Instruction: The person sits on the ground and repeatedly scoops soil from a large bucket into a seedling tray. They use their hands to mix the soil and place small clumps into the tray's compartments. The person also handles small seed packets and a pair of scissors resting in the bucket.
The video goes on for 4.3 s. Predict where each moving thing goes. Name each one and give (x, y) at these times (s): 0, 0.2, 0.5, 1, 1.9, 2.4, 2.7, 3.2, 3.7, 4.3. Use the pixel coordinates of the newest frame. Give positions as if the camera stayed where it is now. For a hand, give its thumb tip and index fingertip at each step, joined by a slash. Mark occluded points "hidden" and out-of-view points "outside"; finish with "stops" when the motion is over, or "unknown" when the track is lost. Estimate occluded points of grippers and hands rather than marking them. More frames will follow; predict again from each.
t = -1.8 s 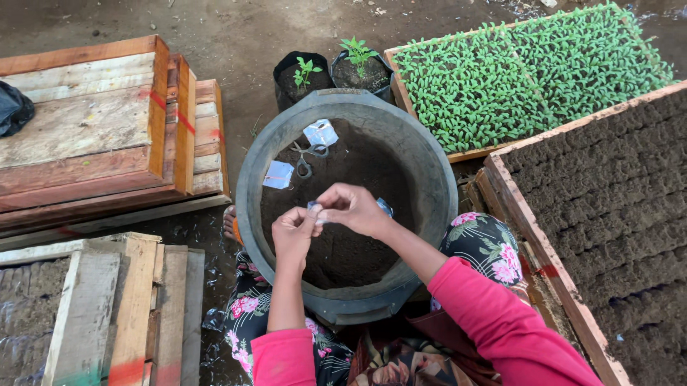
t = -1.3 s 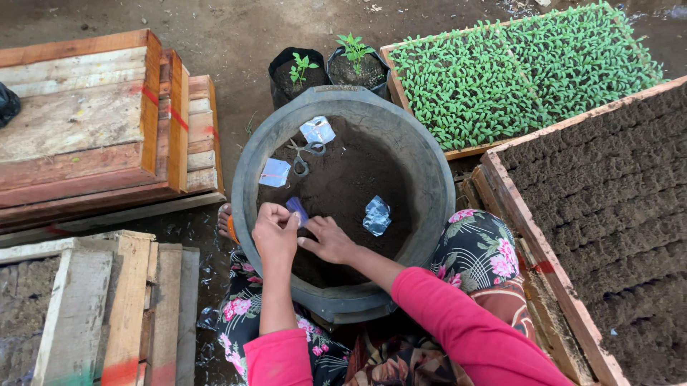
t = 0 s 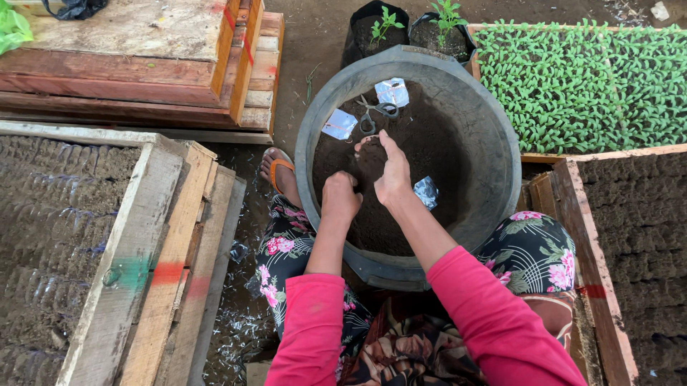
small clear plastic seedling bag: hidden hidden (360, 193) (381, 191) outside outside outside hidden hidden hidden
small clear plastic seedling bag: (425, 193) (425, 193) (425, 193) (425, 193) (425, 193) (425, 193) (425, 193) (425, 193) (419, 206) (394, 162)
left hand: (357, 197)/(353, 186) (356, 196)/(353, 185) (352, 195)/(352, 183) (383, 206)/(382, 190) (391, 193)/(388, 173) (366, 193)/(361, 180) (364, 192)/(360, 180) (365, 183)/(369, 167) (374, 168)/(377, 159) (387, 174)/(377, 160)
right hand: (381, 134)/(365, 143) (372, 153)/(360, 157) (366, 197)/(359, 196) (400, 189)/(395, 185) outside outside outside outside (416, 214)/(425, 201) (401, 160)/(401, 161)

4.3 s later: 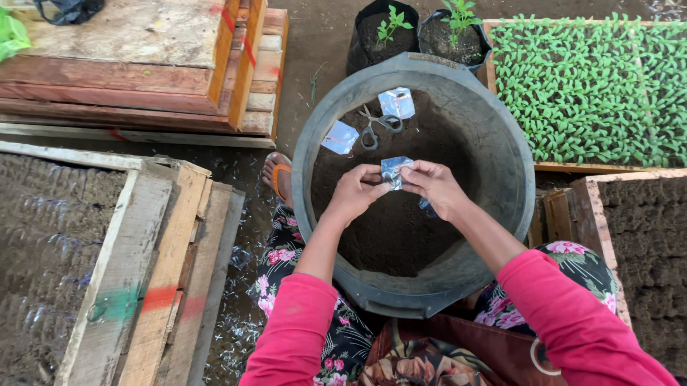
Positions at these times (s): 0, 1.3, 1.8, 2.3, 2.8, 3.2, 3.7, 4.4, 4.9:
small clear plastic seedling bag: (395, 173) (350, 183) (353, 186) (356, 189) (358, 193) (376, 198) (485, 208) outside outside
left hand: (386, 186)/(377, 170) (352, 188)/(354, 181) (353, 197)/(352, 186) (354, 199)/(349, 189) (351, 200)/(353, 184) (383, 214)/(379, 192) (406, 216)/(411, 181) (381, 201)/(375, 186) (376, 203)/(370, 188)
right hand: (402, 171)/(401, 172) (385, 171)/(391, 178) (382, 143)/(368, 148) (379, 147)/(364, 149) (370, 199)/(364, 197) (396, 199)/(388, 190) (484, 217)/(490, 195) outside outside

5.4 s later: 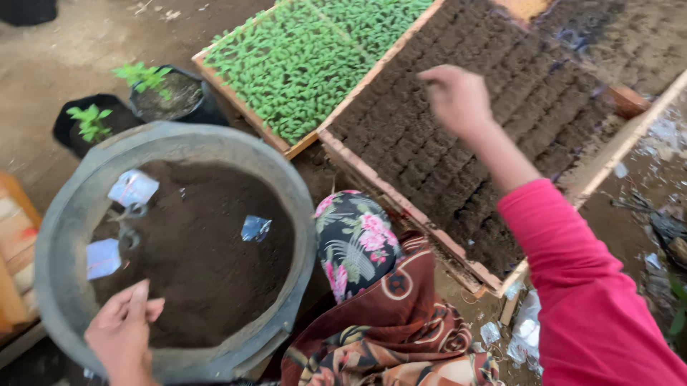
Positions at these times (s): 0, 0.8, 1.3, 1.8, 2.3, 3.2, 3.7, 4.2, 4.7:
small clear plastic seedling bag: (255, 227) (213, 237) (180, 245) (165, 252) (172, 263) hidden hidden (177, 279) (172, 280)
left hand: (145, 285)/(146, 282) (152, 277)/(146, 267) (160, 267)/(153, 257) (147, 269)/(142, 270) (144, 281)/(139, 281) (152, 302)/(142, 292) (158, 302)/(147, 296) (149, 305)/(141, 291) (170, 298)/(162, 294)
right hand: (440, 91)/(424, 81) (252, 239)/(255, 226) (171, 246)/(169, 248) (160, 257)/(155, 246) (214, 254)/(233, 245) (122, 244)/(112, 255) (110, 255)/(99, 263) (189, 280)/(179, 285) (158, 274)/(148, 282)

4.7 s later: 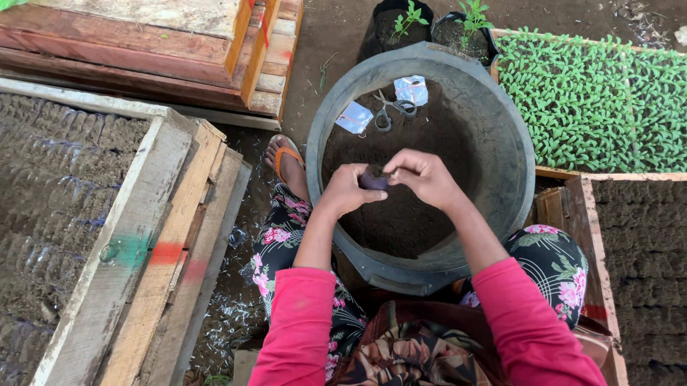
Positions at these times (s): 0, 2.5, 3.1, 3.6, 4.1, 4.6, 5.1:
small clear plastic seedling bag: (374, 180) outside hidden hidden hidden hidden hidden
left hand: (381, 194)/(377, 185) (357, 188)/(352, 189) (365, 197)/(362, 191) (403, 187)/(397, 204) (374, 165)/(387, 149) (348, 148)/(355, 141) (352, 128)/(356, 125)
right hand: (395, 172)/(386, 171) outside outside outside (579, 189)/(583, 173) (431, 172)/(428, 167) (429, 162)/(423, 156)

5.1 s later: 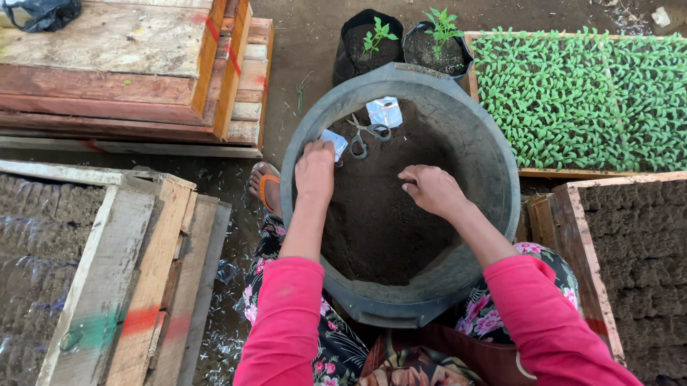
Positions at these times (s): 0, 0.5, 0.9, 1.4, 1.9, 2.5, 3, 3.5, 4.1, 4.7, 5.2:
bundle of flat plastic bags: (334, 144) (366, 174) (410, 185) (417, 181) (417, 176) (417, 174) (413, 173) (411, 172) (408, 164) (417, 157) (418, 156)
left hand: (326, 159)/(329, 155) (353, 173)/(356, 169) (402, 187)/(401, 179) (406, 182)/(407, 183) (407, 176)/(396, 170) (407, 174)/(404, 172) (406, 174)/(405, 169) (406, 177)/(405, 170) (404, 173)/(403, 166) stops
right hand: (407, 185)/(401, 179) (390, 176)/(387, 159) (418, 179)/(414, 176) (426, 175)/(425, 173) (426, 171)/(429, 170) (425, 169)/(426, 169) (423, 164)/(418, 165) (421, 167)/(419, 157) (429, 160)/(429, 152) (445, 153)/(443, 158) (447, 148)/(445, 155)

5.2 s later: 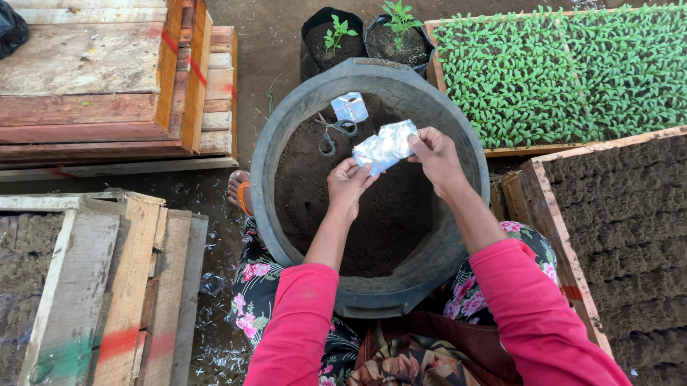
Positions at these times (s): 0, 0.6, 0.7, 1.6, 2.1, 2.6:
bundle of flat plastic bags: (384, 148) (381, 158) (381, 157) (383, 155) (371, 179) (372, 174)
left hand: (371, 164)/(368, 159) (376, 170)/(374, 161) (376, 170)/(374, 161) (381, 157)/(372, 143) (368, 182)/(369, 172) (361, 176)/(367, 172)
right hand: (410, 137)/(410, 144) (399, 155)/(399, 149) (399, 156)/(398, 151) (396, 153)/(399, 155) (376, 184)/(374, 152) (379, 166)/(377, 153)

